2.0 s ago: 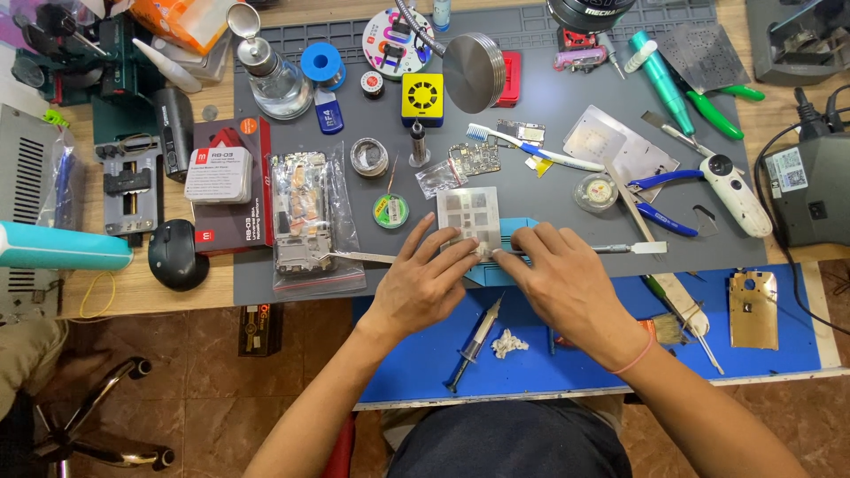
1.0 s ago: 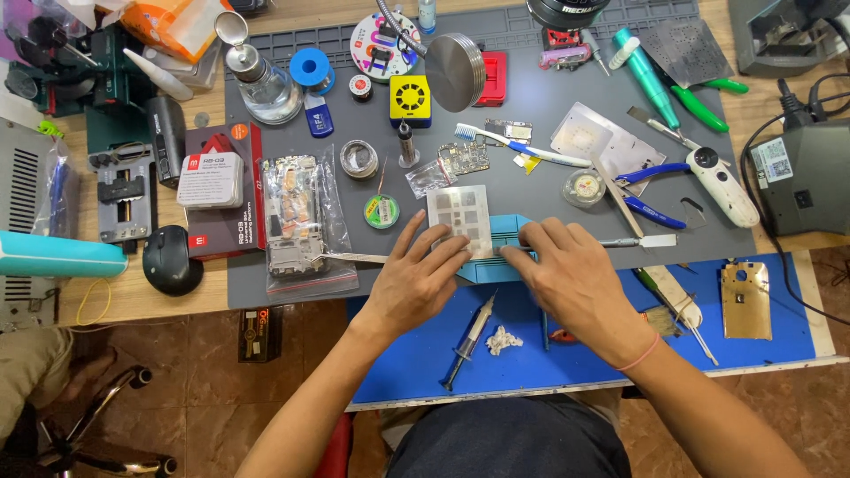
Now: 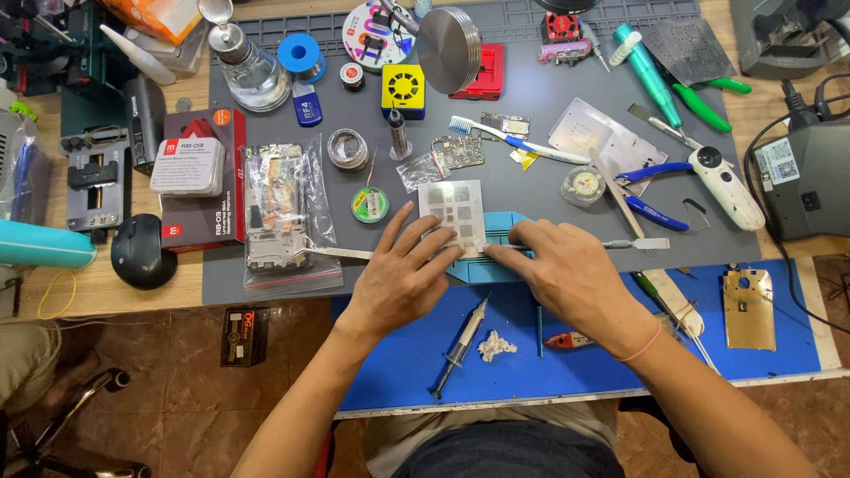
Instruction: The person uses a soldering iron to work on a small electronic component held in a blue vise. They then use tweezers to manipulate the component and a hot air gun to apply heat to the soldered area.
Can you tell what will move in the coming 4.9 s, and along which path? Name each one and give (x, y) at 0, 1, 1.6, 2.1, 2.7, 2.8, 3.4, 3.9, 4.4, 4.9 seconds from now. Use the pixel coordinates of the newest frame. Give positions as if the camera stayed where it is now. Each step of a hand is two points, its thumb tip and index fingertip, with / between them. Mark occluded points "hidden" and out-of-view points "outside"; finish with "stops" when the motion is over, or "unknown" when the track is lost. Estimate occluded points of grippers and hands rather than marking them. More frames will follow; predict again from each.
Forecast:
double-ended metal spatula: (575, 247) (569, 235) (561, 235) (566, 234) (572, 236) (564, 238) (565, 237) (570, 236) (584, 273) (614, 273)
right hand: (519, 250)/(494, 253) (508, 247)/(490, 252) (501, 247)/(486, 255) (508, 249)/(492, 254) (518, 246)/(497, 255) (509, 247)/(490, 255) (505, 248)/(490, 256) (510, 248)/(495, 255) (543, 281)/(516, 286) (570, 271)/(549, 257)

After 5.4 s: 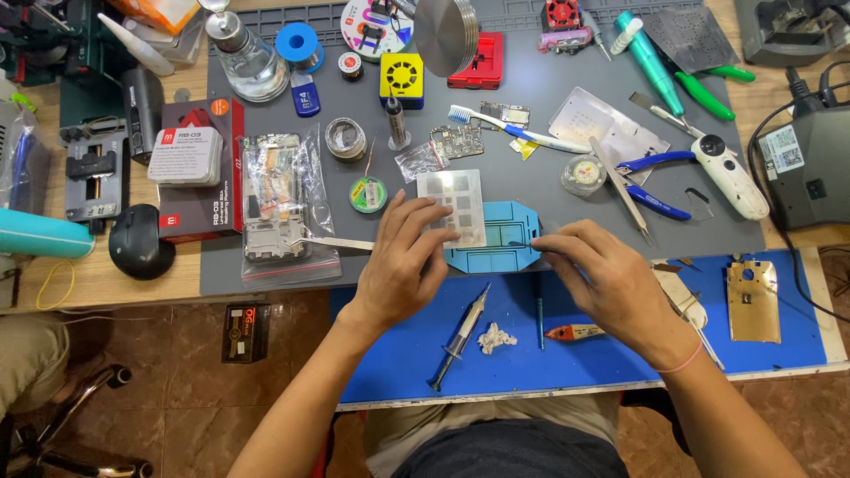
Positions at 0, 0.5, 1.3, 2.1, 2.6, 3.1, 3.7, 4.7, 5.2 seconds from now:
double-ended metal spatula: (595, 256) (567, 230) (573, 234) (551, 236) (566, 251) (582, 258) (613, 265) (636, 268) (618, 235)
left hand: (436, 246)/(458, 237) (439, 239)/(447, 233) (437, 238)/(453, 224) (446, 249)/(460, 233) (445, 249)/(457, 232) (471, 267)/(476, 233) (472, 273)/(472, 251) (440, 240)/(449, 219) (453, 254)/(456, 238)
right hand: (548, 254)/(535, 244) (533, 239)/(518, 231) (531, 247)/(514, 238) (512, 236)/(498, 224) (519, 242)/(506, 232) (537, 247)/(526, 236) (557, 251)/(546, 238) (595, 244)/(583, 227) (564, 207)/(561, 197)

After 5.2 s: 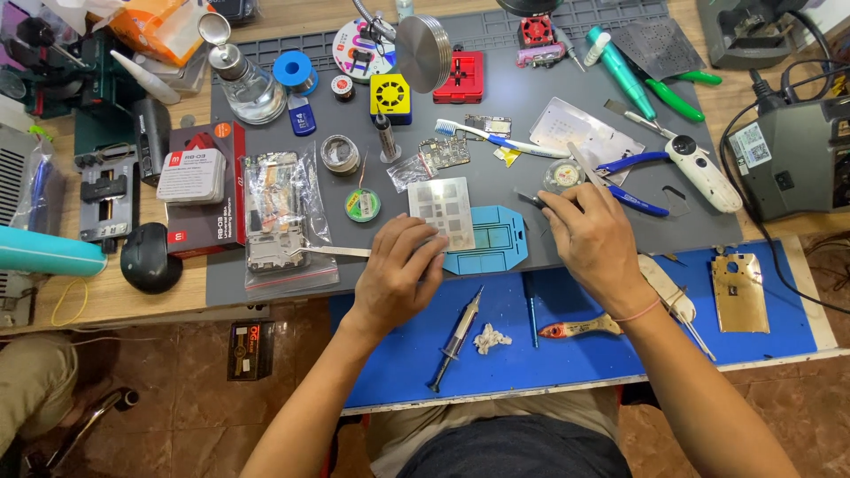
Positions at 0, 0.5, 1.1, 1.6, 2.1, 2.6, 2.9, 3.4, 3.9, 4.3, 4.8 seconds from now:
left hand: (443, 255)/(445, 239) (439, 258)/(444, 241) (436, 255)/(443, 241) (437, 250)/(441, 241) (431, 251)/(436, 233) (431, 251)/(436, 232) (431, 250)/(438, 231) (500, 251)/(504, 226) (470, 242)/(472, 247) (483, 260)/(489, 255) (477, 266)/(488, 247)
right hand: (547, 207)/(544, 198) (494, 252)/(476, 220) (477, 266)/(464, 228) (543, 227)/(540, 214) (525, 198)/(513, 201) (521, 200)/(534, 195) (525, 205)/(539, 199) (512, 247)/(504, 241) (512, 255)/(510, 262) (500, 271)/(489, 272) (497, 274)/(491, 263)

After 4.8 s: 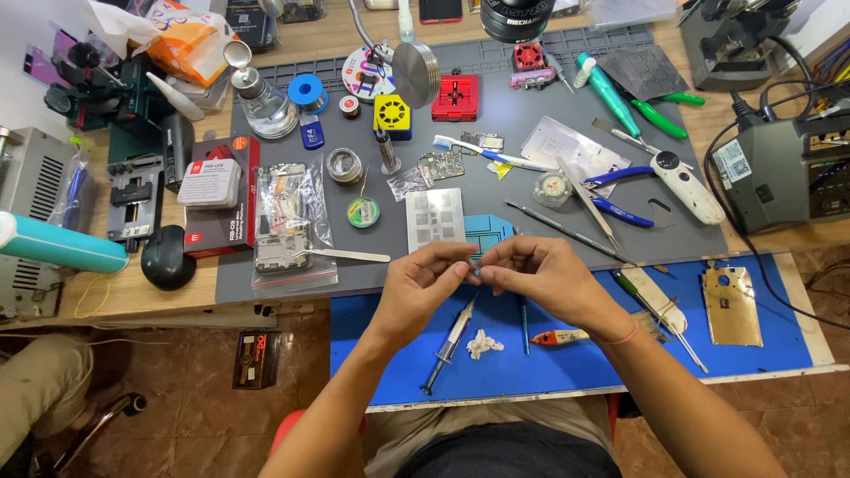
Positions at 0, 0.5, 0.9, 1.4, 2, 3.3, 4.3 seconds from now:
left hand: (464, 267)/(475, 249) (413, 239)/(426, 226) (418, 243)/(430, 233) (422, 245)/(431, 235) (426, 249)/(434, 239) (384, 229)/(399, 241) (308, 210)/(308, 197)
right hand: (483, 274)/(479, 265) (465, 251)/(464, 242) (461, 249)/(459, 242) (458, 250)/(459, 244) (459, 250)/(460, 242) (618, 196)/(615, 192) (625, 188)/(620, 183)

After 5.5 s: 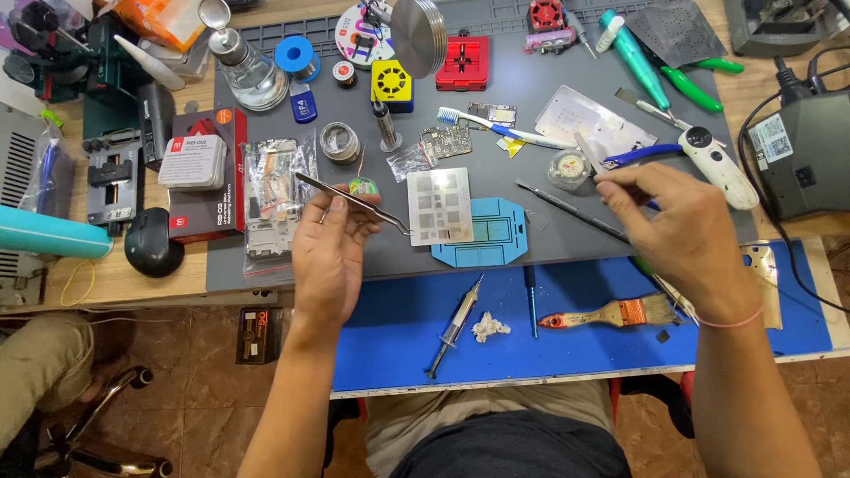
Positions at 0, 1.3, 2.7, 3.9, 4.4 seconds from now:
curved metal tweezers: (353, 202) (382, 202) (394, 208) stops
left hand: (339, 203)/(345, 190) (388, 206)/(398, 191) (399, 207)/(391, 186) (398, 211)/(394, 193) (406, 211)/(400, 199)
right hand: (605, 188)/(601, 179) (518, 189)/(514, 187) (527, 194)/(520, 190) stops

